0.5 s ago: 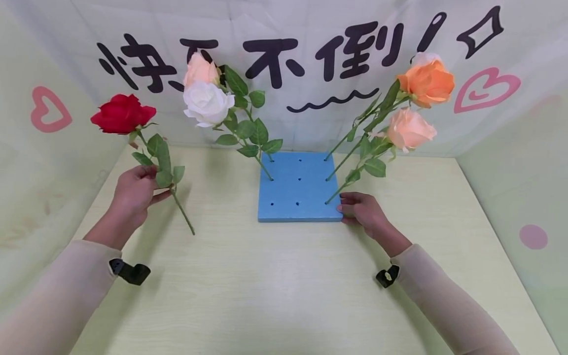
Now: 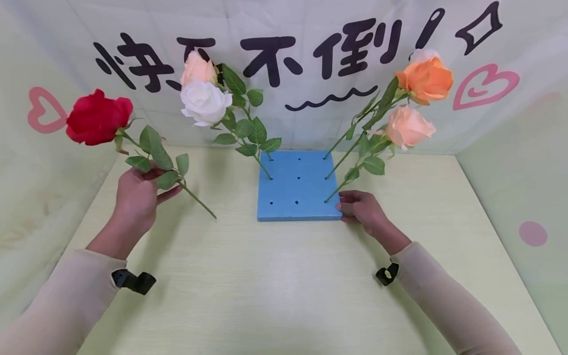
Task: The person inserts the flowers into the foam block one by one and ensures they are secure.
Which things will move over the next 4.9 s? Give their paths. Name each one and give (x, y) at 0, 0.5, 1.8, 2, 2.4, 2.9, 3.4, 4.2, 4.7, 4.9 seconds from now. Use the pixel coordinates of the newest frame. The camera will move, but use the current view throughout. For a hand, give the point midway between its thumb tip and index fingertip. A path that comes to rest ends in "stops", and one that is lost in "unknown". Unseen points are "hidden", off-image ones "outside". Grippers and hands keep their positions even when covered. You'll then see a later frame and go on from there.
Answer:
red rose with leafy stem: (145, 152) (142, 157) (196, 166) (203, 163) (215, 160) (226, 159) (229, 160) (237, 156) (238, 152) (241, 150)
left hand: (160, 168) (173, 166) (220, 174) (226, 173) (234, 171) (242, 173) (243, 175) (246, 175) (247, 170) (247, 168)

